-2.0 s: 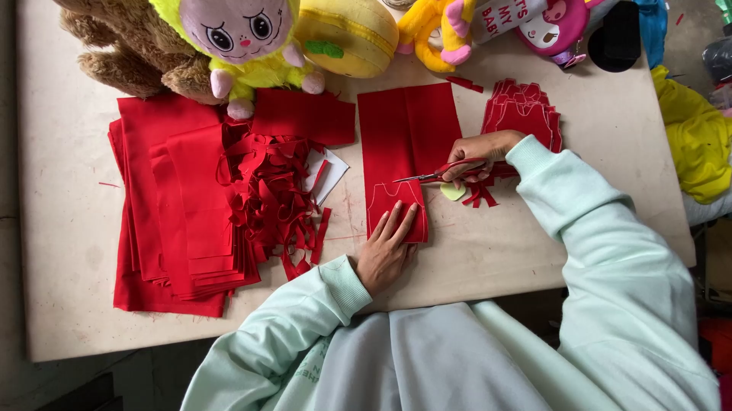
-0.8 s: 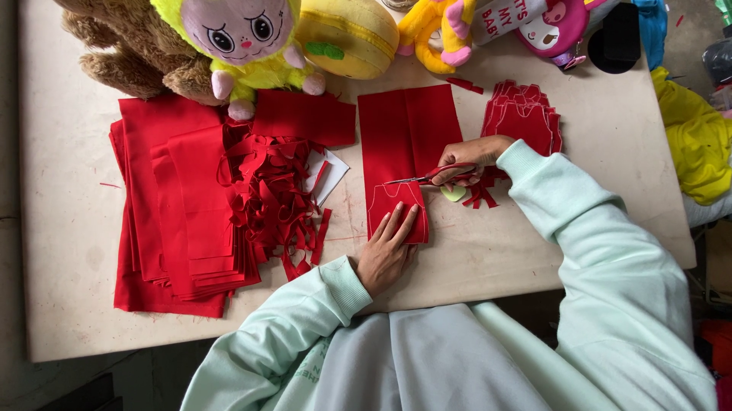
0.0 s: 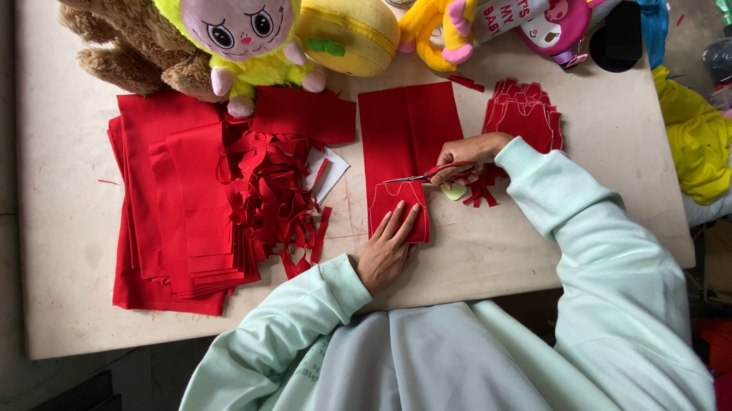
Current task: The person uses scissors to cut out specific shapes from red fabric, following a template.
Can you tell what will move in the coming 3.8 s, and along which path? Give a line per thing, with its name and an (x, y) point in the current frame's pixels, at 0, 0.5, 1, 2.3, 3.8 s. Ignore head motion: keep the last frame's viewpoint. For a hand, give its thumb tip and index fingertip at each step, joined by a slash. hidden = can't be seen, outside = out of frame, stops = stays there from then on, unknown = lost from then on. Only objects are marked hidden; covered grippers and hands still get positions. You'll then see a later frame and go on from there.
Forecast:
right hand: (431, 186)/(450, 189) (427, 183)/(448, 187) (424, 186)/(443, 188) (418, 185)/(438, 188) (415, 190)/(436, 192)

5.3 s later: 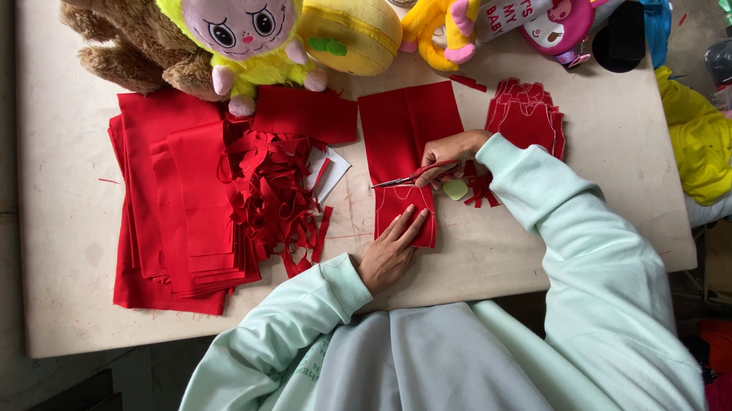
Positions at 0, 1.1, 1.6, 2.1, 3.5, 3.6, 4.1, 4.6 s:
red-handled scissors: (413, 179) (423, 152) (441, 151) (450, 149) (423, 216) stops
red fabric piece with chalk outline: (405, 217) (405, 218) (393, 204) (379, 186) (356, 150) stops
left hand: (416, 249)/(415, 233) (399, 219)/(382, 189) (378, 204)/(348, 170) (387, 204)/(389, 184) (378, 182)/(365, 144) stops
right hand: (416, 189)/(437, 189) (424, 176)/(424, 174) (413, 182)/(424, 166) (412, 171)/(425, 162) (428, 256)/(404, 238) stops

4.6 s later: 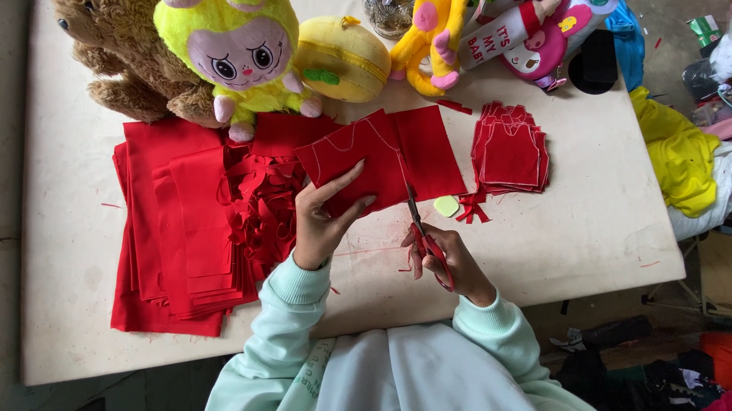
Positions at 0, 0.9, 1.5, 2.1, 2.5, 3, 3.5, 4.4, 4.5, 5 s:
red fabric piece with chalk outline: (352, 168) (354, 166) (356, 166) (357, 166) (357, 165) (355, 164) (354, 162) (361, 167) (361, 166) (367, 170)
left hand: (374, 199)/(362, 163) (375, 198)/(362, 161) (376, 199)/(365, 162) (376, 199)/(365, 163) (377, 199)/(366, 162) (377, 199)/(363, 161) (376, 198)/(362, 160) (383, 201)/(371, 164) (383, 201)/(371, 162) (387, 207)/(379, 170)
right hand: (423, 265)/(402, 251) (424, 268)/(406, 251) (426, 267)/(406, 250) (425, 268)/(407, 252) (428, 266)/(409, 253) (424, 263)/(412, 255) stops

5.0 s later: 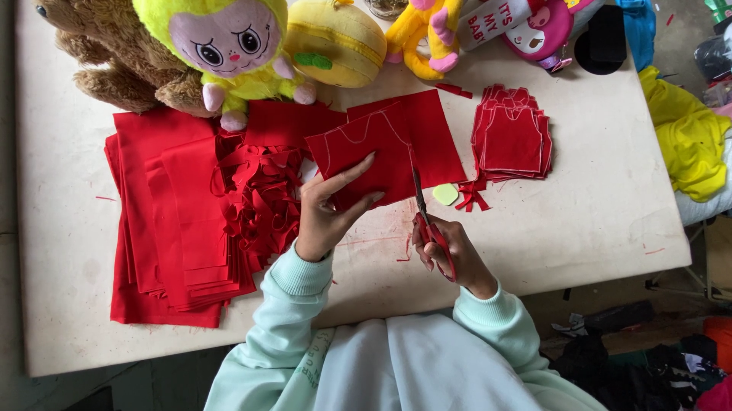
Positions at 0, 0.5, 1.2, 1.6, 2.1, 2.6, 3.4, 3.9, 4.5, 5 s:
red fabric piece with chalk outline: (363, 159) (360, 156) (369, 161) (367, 160) (370, 161) (376, 167) (377, 168) (380, 170) stops
left hand: (383, 196)/(374, 159) (382, 192)/(371, 153) (390, 197)/(382, 159) (386, 198)/(377, 161) (388, 199)/(381, 160) (387, 204)/(382, 166) (389, 208)/(386, 169) (389, 209)/(386, 171) (389, 209)/(385, 170) (396, 213)/(395, 171)

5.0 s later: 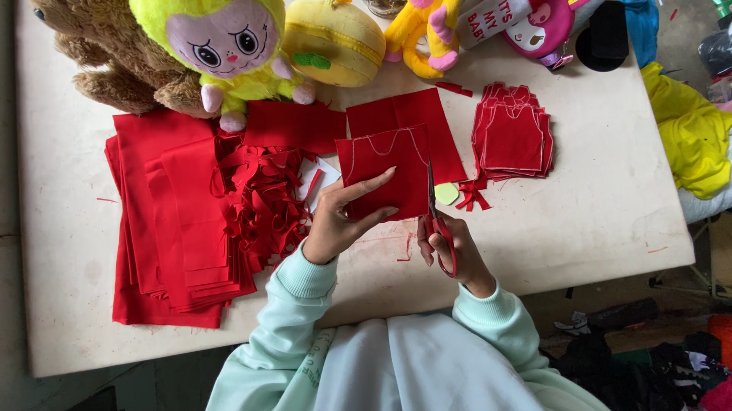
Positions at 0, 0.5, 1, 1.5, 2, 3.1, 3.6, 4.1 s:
left hand: (396, 213)/(394, 171) (395, 211)/(393, 170) (392, 211)/(395, 175) (382, 212)/(388, 177) (377, 216)/(385, 181) (384, 216)/(390, 175) stops
right hand: (431, 238)/(418, 244) (427, 233)/(420, 245) (433, 240)/(420, 243) (433, 245)/(429, 246) (439, 246)/(443, 250) (437, 243)/(437, 248) stops

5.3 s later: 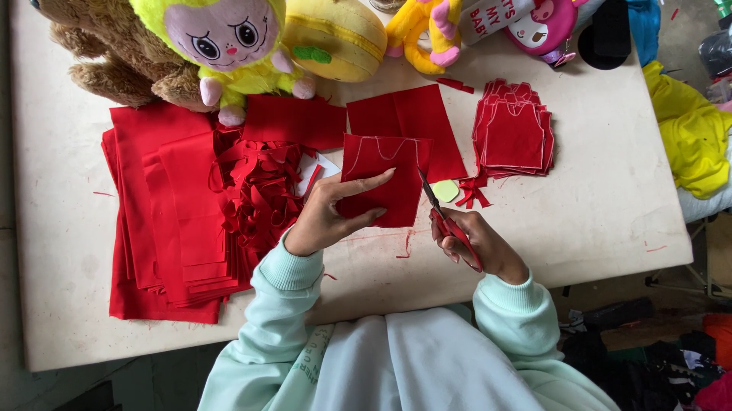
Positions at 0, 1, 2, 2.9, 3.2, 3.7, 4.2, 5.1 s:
red-handled scissors: (441, 213) (441, 212) (437, 210) (435, 208) (434, 208) (435, 208) (434, 208) (412, 207)
red fabric piece with chalk outline: (383, 180) (382, 181) (383, 180) (384, 179) (384, 179) (387, 184) (385, 184) (356, 194)
left hand: (385, 213)/(392, 173) (386, 213)/(394, 172) (389, 212)/(393, 170) (391, 211)/(394, 169) (392, 211)/(395, 169) (392, 215)/(396, 174) (390, 215)/(392, 173) (367, 222)/(362, 181)
right hand: (440, 244)/(436, 240) (437, 240)/(440, 244) (432, 235)/(436, 244) (432, 232)/(433, 242) (429, 231)/(431, 244) (435, 232)/(426, 240) (429, 230)/(429, 241) (409, 232)/(413, 239)

